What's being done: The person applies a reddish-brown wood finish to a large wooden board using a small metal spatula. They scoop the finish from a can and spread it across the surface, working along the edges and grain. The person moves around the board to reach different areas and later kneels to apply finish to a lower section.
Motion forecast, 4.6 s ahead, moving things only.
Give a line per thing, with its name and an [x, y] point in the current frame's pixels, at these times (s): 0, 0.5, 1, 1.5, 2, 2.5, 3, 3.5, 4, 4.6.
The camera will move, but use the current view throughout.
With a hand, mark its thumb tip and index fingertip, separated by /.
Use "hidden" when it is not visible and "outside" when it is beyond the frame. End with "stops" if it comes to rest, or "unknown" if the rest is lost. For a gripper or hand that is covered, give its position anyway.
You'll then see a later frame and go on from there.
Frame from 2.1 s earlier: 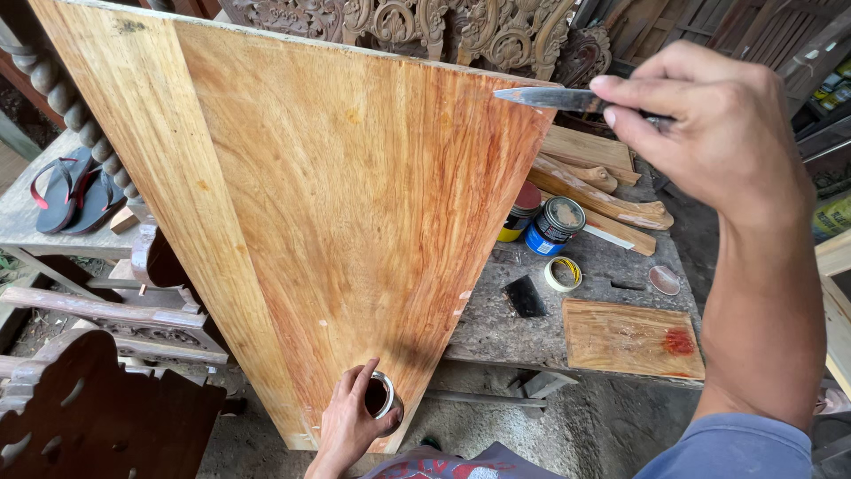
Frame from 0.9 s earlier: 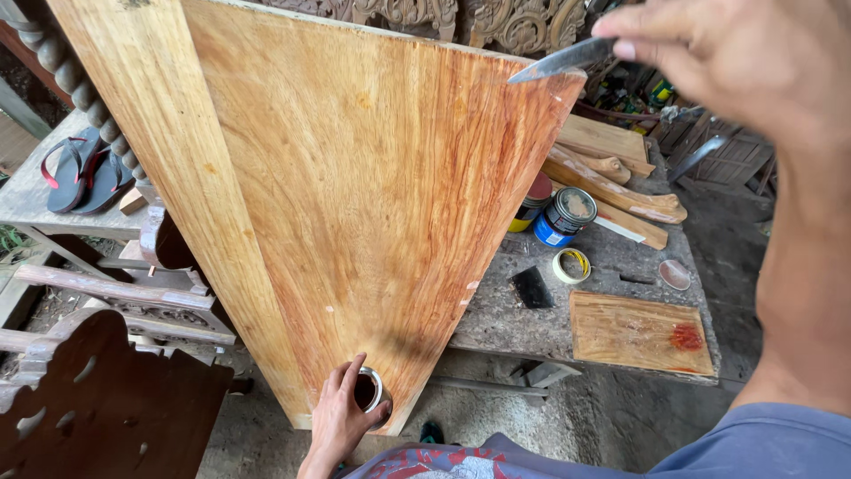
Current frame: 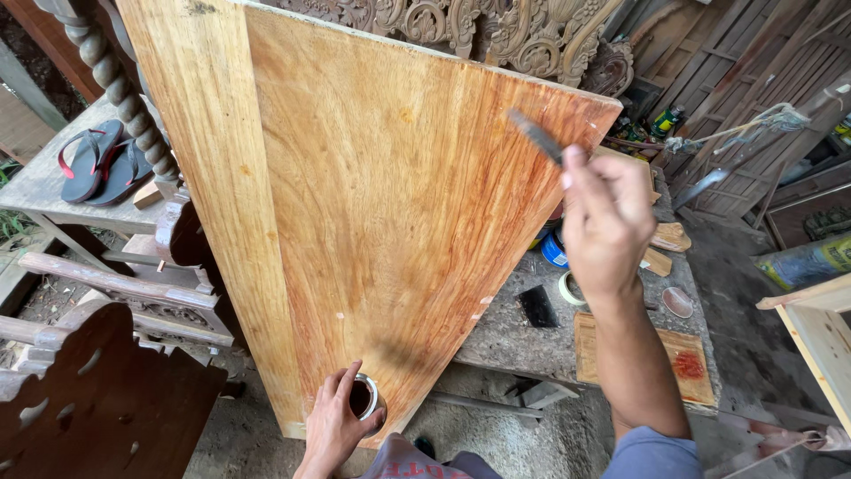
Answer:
small metal spatula blade: [551, 148] [597, 121] [397, 101] [266, 48] [278, 47] [189, 14] [350, 265] [422, 378] [463, 442] [433, 472]
small open can of reddish-brown finish: [362, 399] [345, 397] [326, 405] [281, 420] [271, 418] [270, 421] [265, 430] [300, 428] outside outside
left hand: [382, 411]/[355, 355] [365, 412]/[337, 357] [350, 421]/[320, 365] [303, 430]/[269, 375] [293, 431]/[262, 379] [292, 435]/[259, 382] [287, 439]/[241, 387] [325, 448]/[282, 392] outside/[427, 438] outside/[379, 456]
right hand: [559, 172]/[554, 159] [576, 167]/[580, 145] [414, 136]/[411, 103] [301, 78]/[287, 41] [309, 97]/[289, 61] [232, 26]/[236, 21] [351, 230]/[339, 224] [431, 435]/[419, 420] [465, 472]/[442, 468] outside/[438, 465]

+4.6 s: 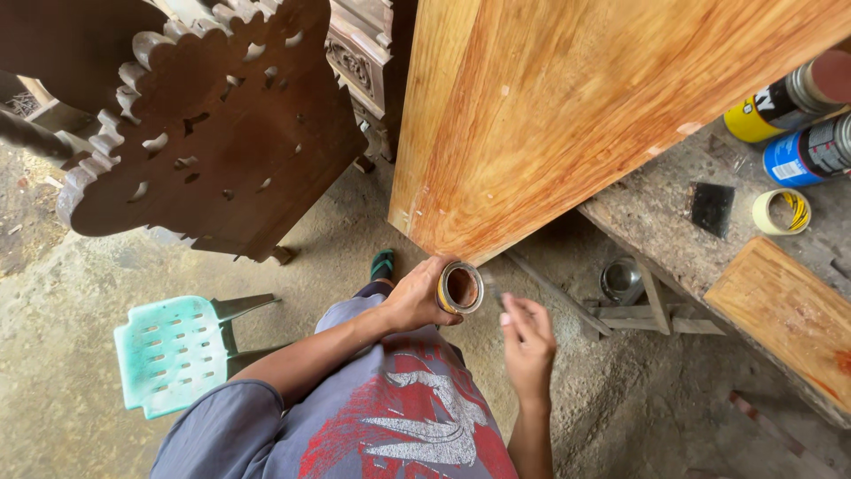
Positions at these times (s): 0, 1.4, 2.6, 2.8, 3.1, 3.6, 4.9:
small metal spatula blade: [500, 301] [490, 105] [430, 106] [389, 99] [407, 76] [444, 31] outside
small open can of reddish-brown finish: [459, 287] [348, 93] [380, 111] [382, 111] [378, 114] [348, 93] [349, 106]
left hand: [457, 319]/[457, 260] [357, 127]/[346, 61] [377, 145]/[381, 67] [377, 142]/[384, 66] [372, 148]/[381, 67] [356, 131]/[345, 49] [352, 145]/[345, 64]
right hand: [505, 320]/[508, 298] [488, 119]/[498, 99] [445, 131]/[446, 98] [408, 130]/[404, 95] [382, 120]/[381, 99] [448, 52]/[456, 21] outside

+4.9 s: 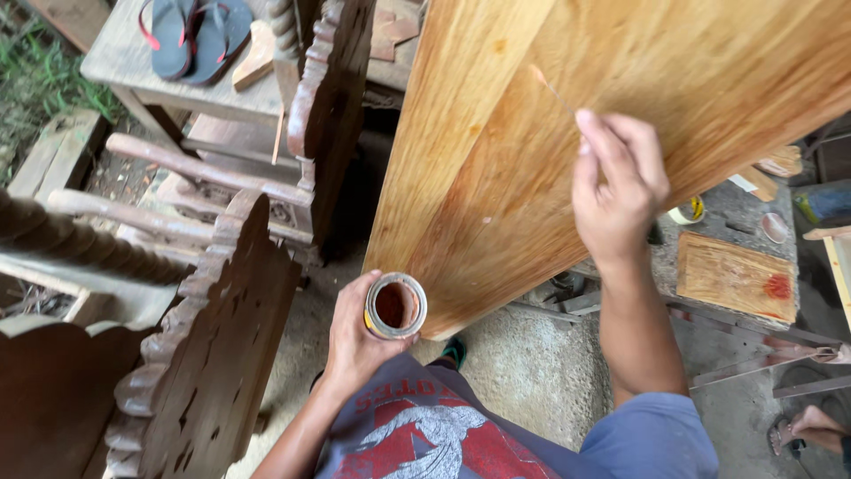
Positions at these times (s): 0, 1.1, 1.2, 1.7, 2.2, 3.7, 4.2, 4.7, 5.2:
small metal spatula blade: [569, 106] [617, 40] [617, 37] [626, 51] [611, 47] [617, 41] [626, 49] [617, 50] [617, 48]
right hand: [588, 139]/[584, 119] [602, 56]/[592, 9] [607, 60]/[597, 13] [616, 63]/[608, 17] [601, 64]/[589, 16] [604, 57]/[593, 13] [616, 62]/[601, 16] [605, 57]/[593, 13] [600, 61]/[585, 24]

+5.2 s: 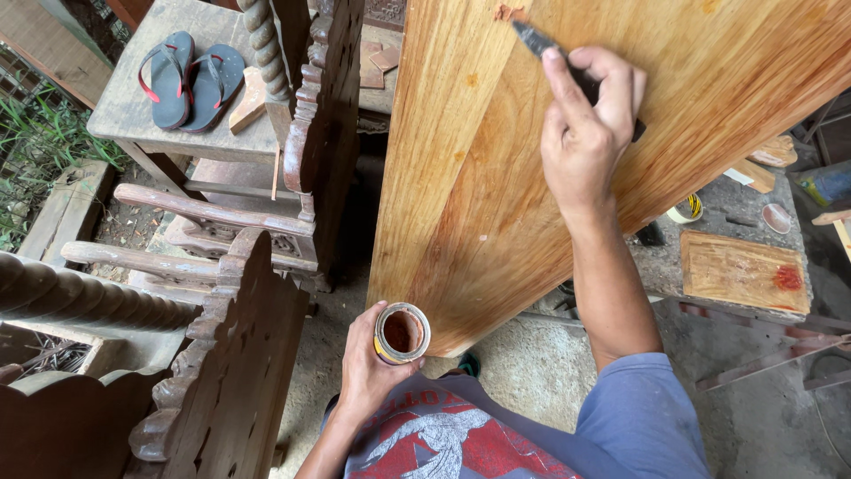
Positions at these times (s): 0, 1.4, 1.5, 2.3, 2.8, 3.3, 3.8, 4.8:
small metal spatula blade: [574, 76] [571, 61] [572, 69] [577, 64] [558, 71] [563, 47] [553, 69] [559, 63]
right hand: [563, 87]/[542, 58] [560, 74]/[539, 38] [557, 73]/[538, 41] [565, 70]/[545, 36] [551, 62]/[527, 36] [547, 49]/[523, 23] [542, 76]/[512, 39] [549, 71]/[520, 34]

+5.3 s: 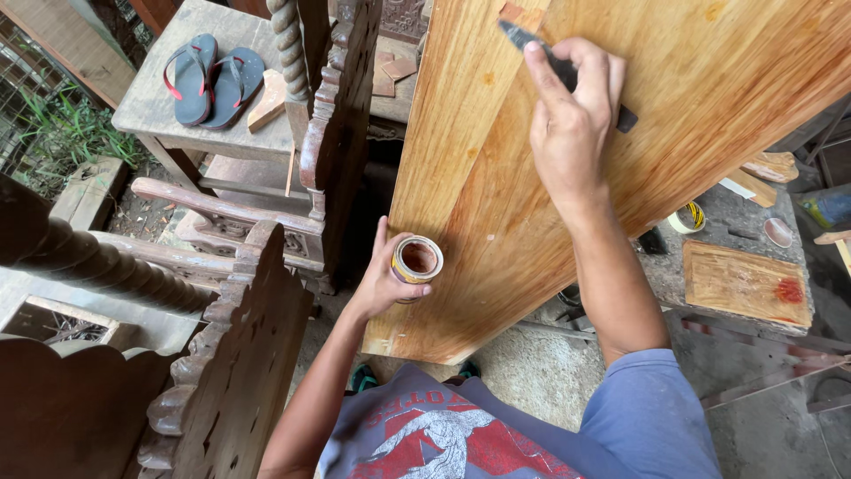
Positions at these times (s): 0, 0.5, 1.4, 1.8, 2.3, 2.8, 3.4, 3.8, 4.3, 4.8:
small metal spatula blade: [561, 71] [568, 60] [503, 46] [473, 22] [506, 53] [516, 37] [495, 65] [502, 53] [512, 34] [470, 60]
right hand: [552, 72]/[525, 37] [564, 70]/[542, 34] [519, 66]/[502, 36] [490, 60]/[467, 17] [491, 61]/[467, 24] [497, 41]/[475, 13] [486, 70]/[456, 47] [485, 50]/[465, 36] [499, 40]/[474, 19] [485, 85]/[464, 55]

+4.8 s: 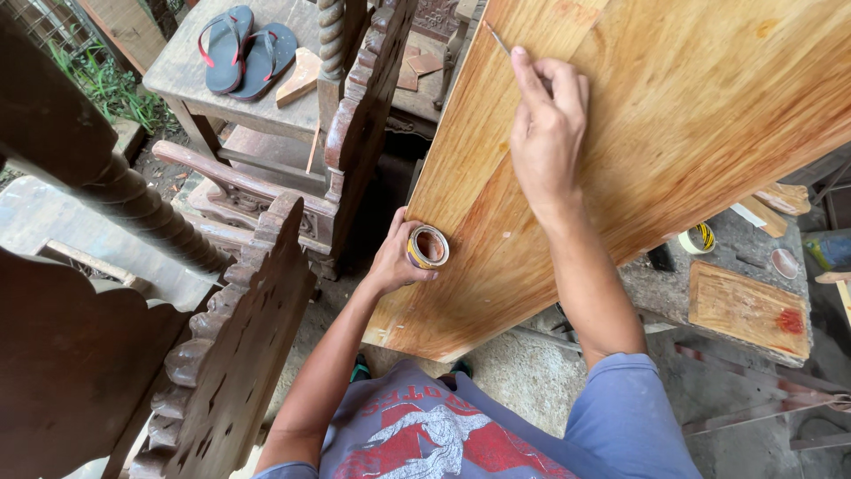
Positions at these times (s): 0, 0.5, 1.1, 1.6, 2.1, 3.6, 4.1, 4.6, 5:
small metal spatula blade: [519, 61] [514, 80] [533, 96] [535, 70] [544, 85] hidden [521, 124] [556, 108] [561, 107]
right hand: [528, 87]/[514, 54] [513, 102]/[498, 63] [519, 96]/[504, 69] [539, 86]/[508, 43] [537, 86]/[511, 60] unknown

